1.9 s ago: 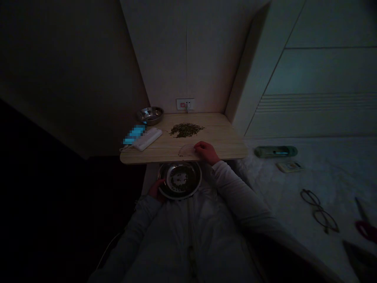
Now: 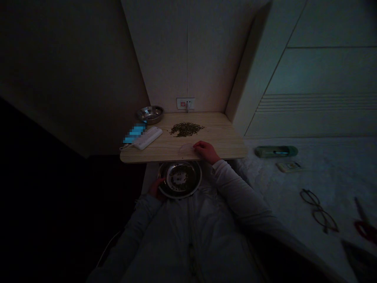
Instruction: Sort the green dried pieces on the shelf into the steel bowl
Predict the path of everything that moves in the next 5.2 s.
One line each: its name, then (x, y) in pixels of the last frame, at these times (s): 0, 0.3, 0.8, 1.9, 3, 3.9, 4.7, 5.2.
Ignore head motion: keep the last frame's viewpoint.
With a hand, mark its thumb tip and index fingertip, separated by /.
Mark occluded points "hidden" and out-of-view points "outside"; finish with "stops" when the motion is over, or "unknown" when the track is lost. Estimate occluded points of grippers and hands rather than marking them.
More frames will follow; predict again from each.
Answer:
clear plastic scraper: (187, 149) (187, 153) (187, 152) (201, 137) (201, 126) (181, 132) (179, 139) (186, 134)
right hand: (196, 149)/(193, 148) (195, 148)/(194, 150) (195, 148)/(194, 151) (207, 137)/(208, 139) (205, 128)/(205, 129) (186, 135)/(186, 135) (186, 144)/(187, 144) (194, 138)/(194, 137)

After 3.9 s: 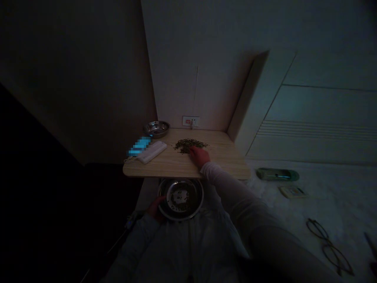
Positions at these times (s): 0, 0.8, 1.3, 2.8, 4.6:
large steel bowl: (180, 198) (180, 198) (181, 198) hidden (163, 197)
clear plastic scraper: (186, 149) (183, 155) (191, 150) (173, 168) (165, 176)
right hand: (190, 151)/(190, 151) (190, 161)/(190, 160) (198, 156)/(198, 154) (181, 169)/(179, 168) (173, 179)/(172, 178)

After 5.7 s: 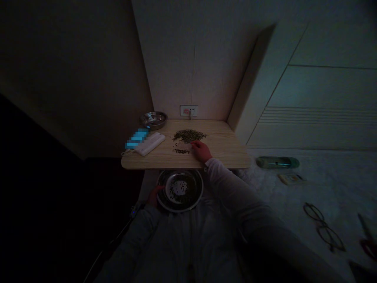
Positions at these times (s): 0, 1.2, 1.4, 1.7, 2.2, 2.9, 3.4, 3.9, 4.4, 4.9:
clear plastic scraper: (184, 146) (183, 150) (183, 150) (182, 151) (182, 153) (180, 156) (179, 160) (178, 163) (189, 149) (186, 146)
left hand: (165, 187)/(167, 185) (163, 182)/(168, 180) (161, 182)/(165, 180) (157, 181)/(161, 181) (156, 181)/(161, 180) (155, 181)/(160, 179) (156, 180)/(161, 180) (155, 181)/(160, 180) (167, 177)/(172, 175) (165, 181)/(166, 181)
right hand: (193, 145)/(191, 144) (191, 150)/(189, 150) (192, 150)/(189, 151) (191, 151)/(189, 151) (190, 153)/(188, 153) (189, 155)/(187, 154) (187, 158)/(185, 157) (187, 162)/(184, 162) (198, 148)/(195, 148) (196, 147)/(194, 147)

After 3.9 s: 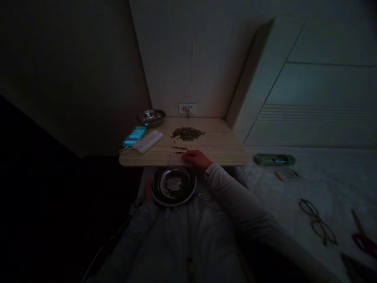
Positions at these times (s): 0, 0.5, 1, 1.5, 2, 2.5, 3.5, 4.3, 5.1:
clear plastic scraper: (176, 160) (187, 147) (184, 144) (182, 145) (183, 144) (184, 143) (176, 150) (185, 144) (183, 144)
left hand: (153, 178)/(158, 177) (165, 174)/(170, 173) (163, 179)/(164, 179) (162, 178)/(165, 176) (162, 178)/(165, 178) (161, 178)/(165, 176) (162, 178)/(168, 178) (162, 178)/(167, 177) (162, 178)/(165, 175)
right hand: (185, 159)/(182, 159) (196, 146)/(193, 146) (193, 144)/(191, 145) (190, 145)/(188, 145) (191, 145)/(189, 144) (193, 145)/(191, 143) (179, 154)/(181, 155) (194, 144)/(193, 145) (191, 144)/(189, 145)

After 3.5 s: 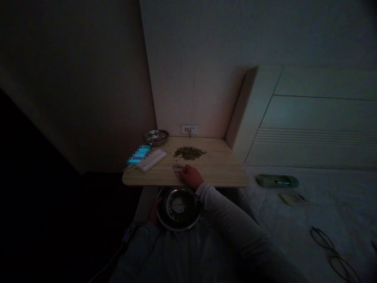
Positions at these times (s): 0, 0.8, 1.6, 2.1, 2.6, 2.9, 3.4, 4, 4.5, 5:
clear plastic scraper: (178, 169) (188, 163) (186, 163) (184, 164) (183, 168) (182, 171) (184, 169) (182, 171) stops
right hand: (181, 173)/(184, 174) (196, 164)/(195, 164) (193, 164)/(191, 164) (192, 164)/(190, 165) (191, 167)/(189, 167) (190, 169)/(188, 170) stops

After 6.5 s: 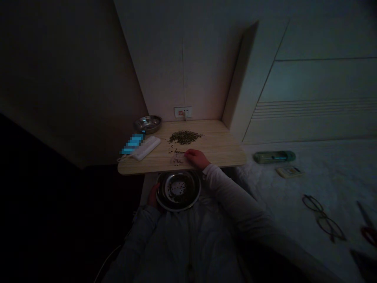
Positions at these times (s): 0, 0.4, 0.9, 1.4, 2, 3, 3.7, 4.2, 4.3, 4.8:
clear plastic scraper: (178, 159) (180, 157) (181, 157) (180, 157) (184, 156) (183, 159) (193, 152) (189, 154) stops
right hand: (186, 155)/(185, 157) (188, 154)/(187, 157) (189, 154)/(188, 157) (188, 155)/(187, 159) (192, 152)/(190, 156) (191, 155)/(190, 160) (200, 149)/(199, 151) (197, 152)/(197, 154) (197, 152)/(196, 155) (197, 154)/(193, 151)

